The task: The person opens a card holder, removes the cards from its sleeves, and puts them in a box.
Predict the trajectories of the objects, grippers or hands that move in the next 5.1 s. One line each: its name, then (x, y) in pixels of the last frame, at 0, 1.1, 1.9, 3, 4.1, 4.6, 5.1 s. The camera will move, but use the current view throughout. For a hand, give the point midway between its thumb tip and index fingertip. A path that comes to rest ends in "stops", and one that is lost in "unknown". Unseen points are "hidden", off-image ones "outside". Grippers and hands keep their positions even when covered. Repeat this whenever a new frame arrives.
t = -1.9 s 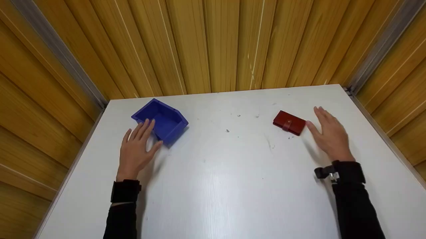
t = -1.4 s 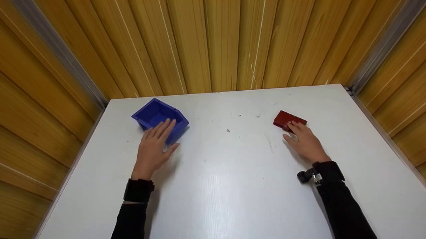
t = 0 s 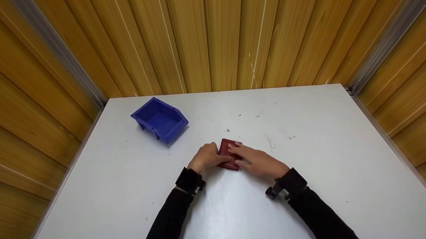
left hand: (228, 158) (228, 158) (234, 151) (237, 150) (226, 150) (240, 154) (238, 147)
right hand: (237, 157) (237, 157) (241, 155) (250, 153) (260, 154) stops

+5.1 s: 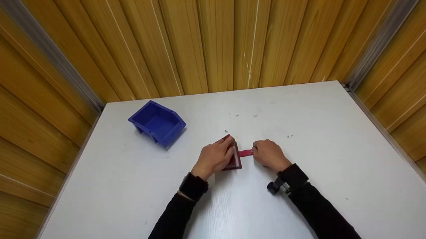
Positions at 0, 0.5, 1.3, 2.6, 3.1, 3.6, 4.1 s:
red card holder: (231, 155) (226, 155) (234, 154) (235, 154) (237, 157) stops
left hand: (236, 148) (217, 149) (223, 153) (234, 153) (243, 152) (240, 153) (236, 154)
right hand: (258, 154) (259, 154) (272, 149) (249, 153) stops

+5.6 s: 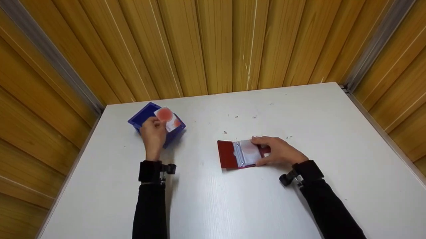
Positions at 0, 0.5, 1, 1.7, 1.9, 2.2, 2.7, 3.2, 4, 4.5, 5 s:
blue plastic bin: (156, 124) (156, 124) (156, 129) (157, 133) stops
white card with red circles: (168, 119) (157, 118) (166, 131) (171, 136) (170, 137) (171, 138) hidden hidden (164, 143) stops
left hand: (167, 123) (157, 124) (166, 136) (167, 138) (168, 138) (171, 141) (171, 139) (169, 131) (233, 157) stops

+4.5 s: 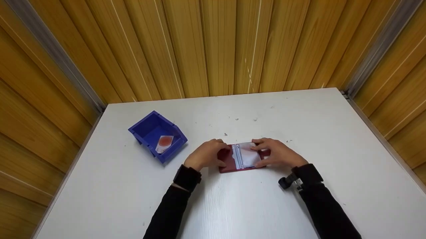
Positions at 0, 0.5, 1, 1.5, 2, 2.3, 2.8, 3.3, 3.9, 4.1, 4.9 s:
white card with red circles: hidden hidden hidden hidden (250, 154) (250, 154) (251, 154) (251, 153) (243, 154) (238, 154) (173, 119)
left hand: (232, 160) (231, 159) (231, 151) (234, 159) (239, 159) (248, 152) (248, 155) (250, 156) (243, 157) (238, 157) (173, 123)
right hand: (256, 159) (251, 157) (243, 149) (244, 158) (256, 157) stops

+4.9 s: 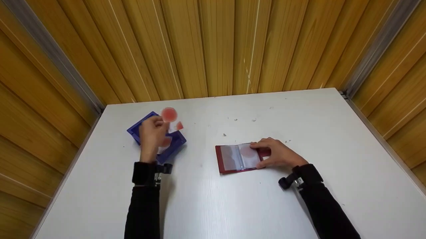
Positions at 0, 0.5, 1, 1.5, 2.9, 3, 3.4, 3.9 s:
white card with red circles: (172, 119) (154, 127) (166, 140) (170, 140) (167, 148) stops
left hand: (172, 124) (153, 134) (162, 140) (166, 142) (232, 155) (238, 161) stops

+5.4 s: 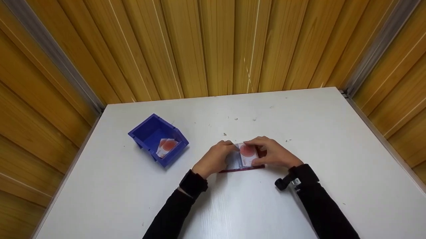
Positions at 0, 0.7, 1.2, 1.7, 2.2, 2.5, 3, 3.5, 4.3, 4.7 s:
white card with red circles: (248, 155) (248, 155) (250, 155) (250, 155) (250, 155) (250, 155) (245, 155) (239, 156) (235, 155) (230, 147)
left hand: (236, 157) (245, 152) (243, 152) (246, 152) (249, 155) (248, 155) (242, 156) (237, 157) (234, 155) (229, 147)

